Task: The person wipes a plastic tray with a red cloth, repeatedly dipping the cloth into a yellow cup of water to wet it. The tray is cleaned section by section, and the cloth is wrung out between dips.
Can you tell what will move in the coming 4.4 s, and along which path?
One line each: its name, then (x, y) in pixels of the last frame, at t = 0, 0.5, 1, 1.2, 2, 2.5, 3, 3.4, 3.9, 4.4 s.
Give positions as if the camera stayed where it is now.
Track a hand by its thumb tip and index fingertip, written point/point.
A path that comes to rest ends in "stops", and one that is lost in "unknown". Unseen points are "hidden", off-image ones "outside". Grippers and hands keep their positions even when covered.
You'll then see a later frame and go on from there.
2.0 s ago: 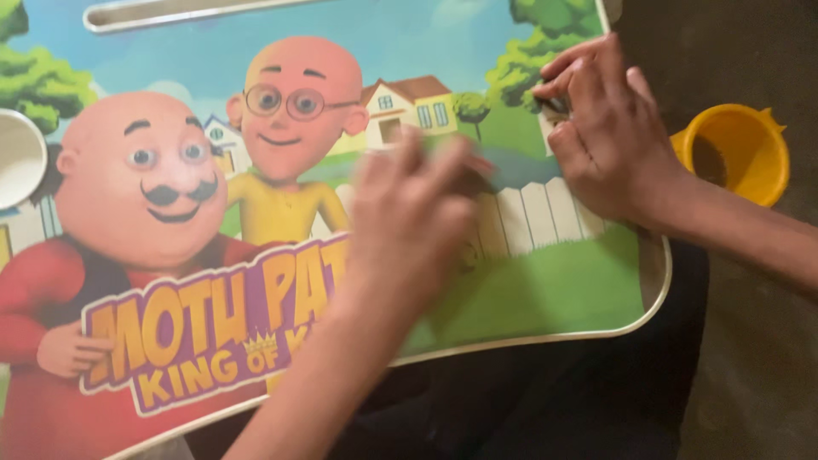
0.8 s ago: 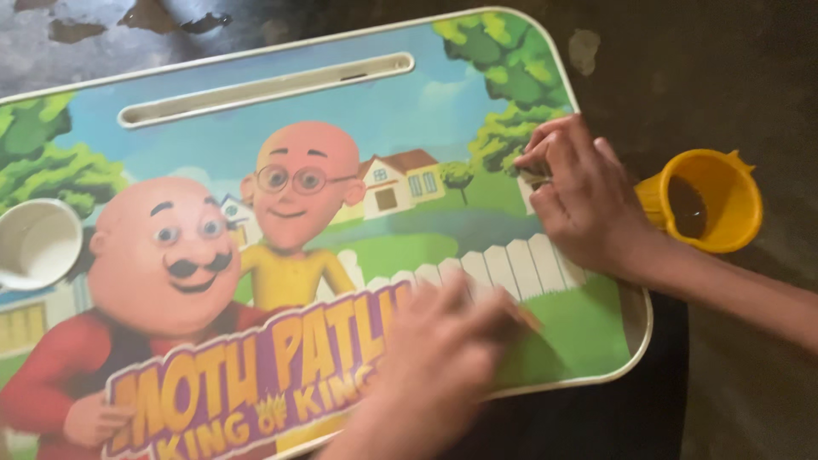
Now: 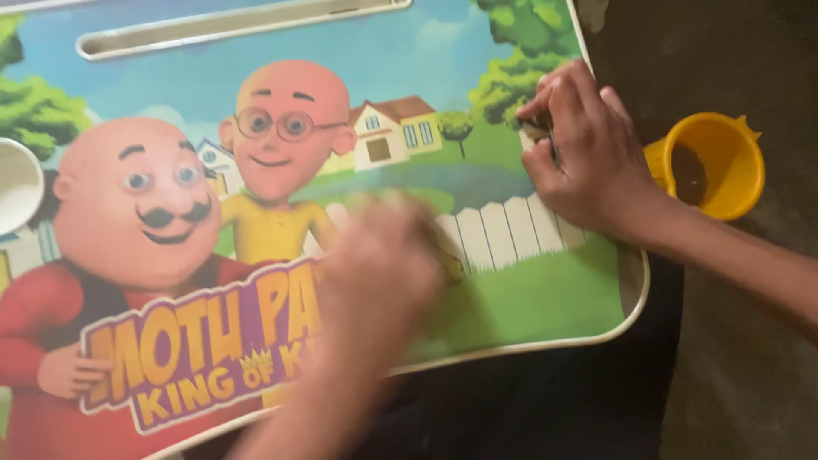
small red cloth: (522, 307) (505, 300) (488, 294) (480, 250) (464, 290) (443, 215) (451, 233) (459, 248) (469, 270) hidden
left hand: (440, 267)/(437, 252) (458, 319)/(459, 283) (462, 339)/(458, 315) (467, 295)/(468, 256) (459, 311)/(459, 274) (441, 264)/(440, 246) (439, 251)/(427, 273) (375, 244)/(374, 254) (454, 316)/(458, 270) (588, 269)/(590, 246)
right hand: (547, 151)/(542, 118) (540, 155)/(537, 124) (538, 156)/(535, 127) (541, 155)/(537, 128) (542, 158)/(536, 132) (540, 160)/(536, 135) (540, 152)/(539, 147) (546, 144)/(539, 147) (545, 146)/(540, 151) (594, 100)/(590, 94)

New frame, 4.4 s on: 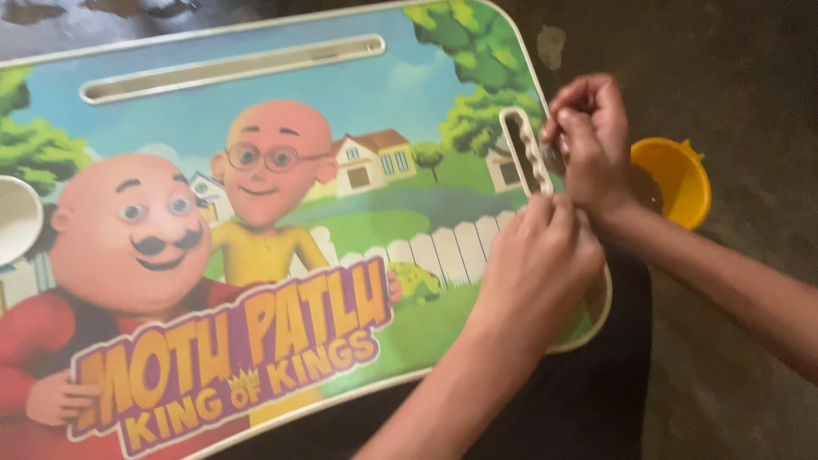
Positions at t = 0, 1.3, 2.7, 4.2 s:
small red cloth: hidden hidden (323, 320) outside
left hand: (560, 257)/(561, 236) (425, 227)/(425, 206) (316, 343)/(305, 329) outside
right hand: (560, 105)/(556, 99) (582, 112)/(537, 108) (482, 164)/(496, 115) (266, 350)/(279, 237)

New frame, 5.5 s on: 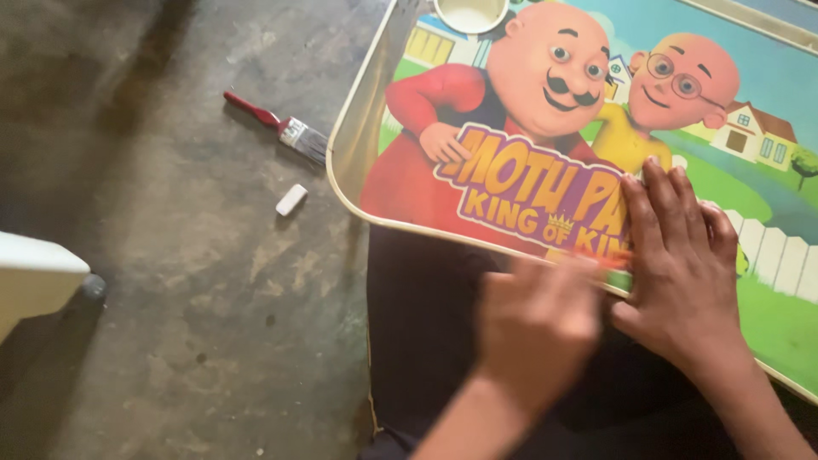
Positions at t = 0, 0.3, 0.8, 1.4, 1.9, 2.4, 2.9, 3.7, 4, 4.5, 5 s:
small red cloth: (598, 261) (444, 216) (380, 101) (431, 18) (387, 85) outside outside outside (451, 3) outside (433, 90)
left hand: (561, 274)/(561, 254) (466, 230)/(460, 212) (368, 105)/(360, 96) (417, 27)/(407, 32) (382, 84)/(376, 78) outside outside outside (442, 20)/(430, 16) outside (429, 107)/(416, 106)
right hand: (610, 272)/(634, 176) (598, 283)/(643, 176) (589, 284)/(639, 182) (595, 293)/(646, 190) (584, 306)/(636, 195) (589, 308)/(658, 201) (796, 283)/outside (786, 270)/outside (758, 271)/outside (740, 271)/outside (755, 271)/outside

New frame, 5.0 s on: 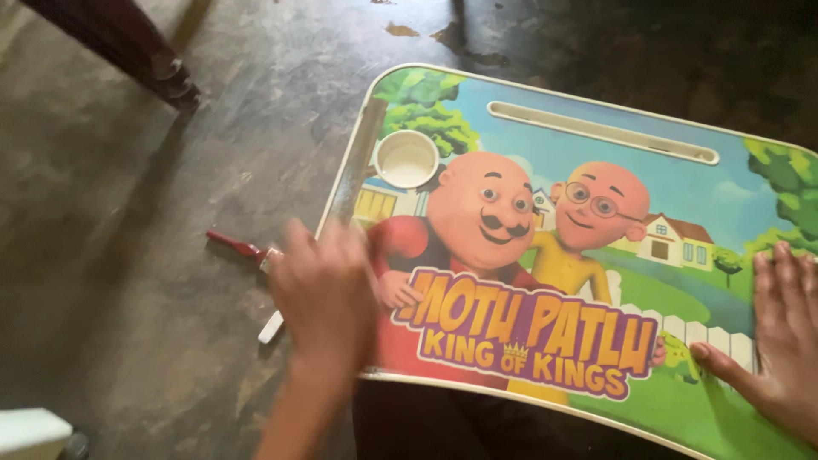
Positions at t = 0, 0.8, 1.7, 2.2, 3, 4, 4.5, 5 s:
small red cloth: (373, 238) hidden (566, 217) (469, 155) (383, 226) (408, 284) (458, 247) (465, 192)
left hand: (372, 253)/(361, 253) (495, 234)/(492, 232) (537, 244)/(549, 232) (447, 168)/(450, 163) (372, 242)/(383, 218) (389, 295)/(399, 269) (444, 253)/(443, 234) (445, 222)/(450, 208)
right hand: (695, 343)/(761, 262) (686, 343)/(739, 260) (682, 337)/(738, 253) (694, 335)/(750, 253) (696, 331)/(754, 249) (691, 342)/(750, 259) stops

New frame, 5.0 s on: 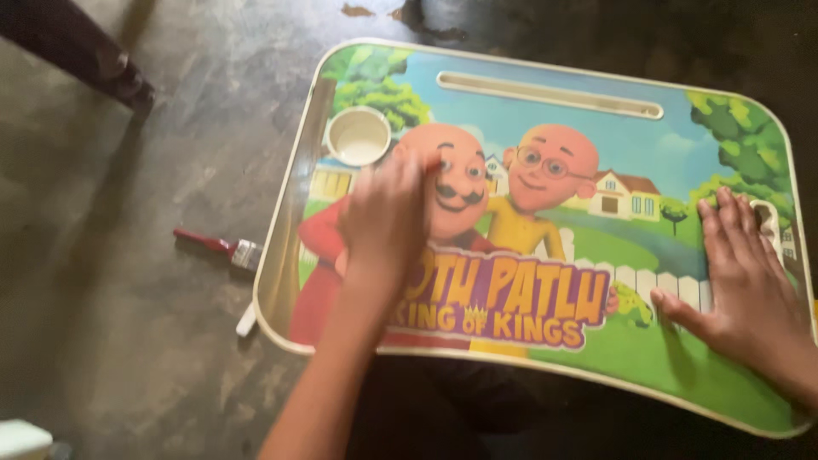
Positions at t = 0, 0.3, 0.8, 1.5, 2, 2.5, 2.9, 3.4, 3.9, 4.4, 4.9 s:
small red cloth: (432, 164) (417, 219) (422, 206) (434, 180) (427, 186) (430, 149) (428, 177) (318, 250) (264, 213) hidden hidden
left hand: (413, 195)/(418, 180) (410, 235)/(414, 206) (415, 206)/(420, 195) (427, 184)/(424, 187) (420, 186)/(406, 193) (421, 170)/(407, 177) (416, 197)/(406, 200) (305, 272)/(301, 239) (291, 240)/(274, 241) (584, 193)/(580, 195) (609, 122)/(607, 132)
right hand: (656, 295)/(712, 207) (658, 291)/(719, 203) (658, 292)/(718, 202) (652, 300)/(711, 214) (656, 299)/(714, 215) (651, 291)/(713, 209) (655, 297)/(717, 209) (659, 300)/(717, 213) (650, 295)/(704, 210) (670, 282)/(706, 210) (672, 287)/(771, 207)

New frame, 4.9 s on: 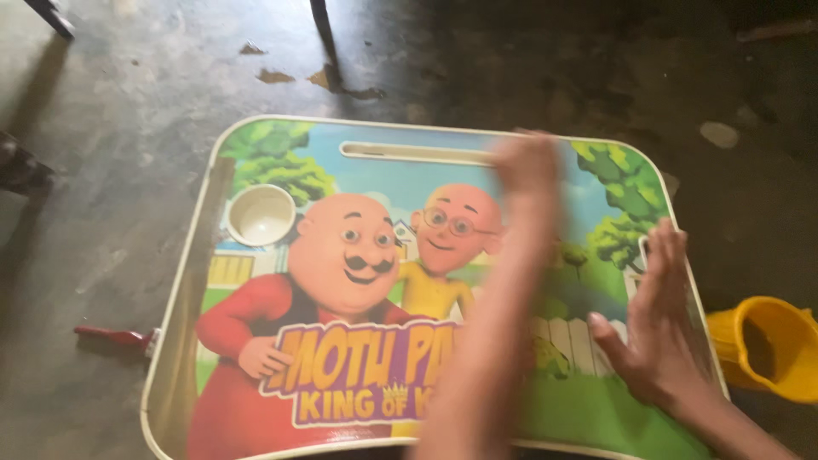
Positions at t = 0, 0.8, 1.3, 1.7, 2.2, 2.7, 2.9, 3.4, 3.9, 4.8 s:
left hand: (527, 158)/(526, 168) (234, 124)/(234, 133) (342, 112)/(348, 119) (337, 93)/(338, 105) (473, 125)/(466, 138) (412, 149)/(419, 154) (513, 231)/(514, 232) (355, 122)/(363, 129) (372, 211)/(367, 221) (308, 220)/(310, 225)
right hand: (594, 314)/(663, 234) (588, 314)/(637, 237) (587, 307)/(628, 240) (593, 311)/(619, 247) (598, 302)/(622, 256) (601, 303)/(618, 252) (603, 302)/(618, 255) (607, 301)/(621, 255) (603, 297)/(626, 267) (619, 287)/(636, 266)

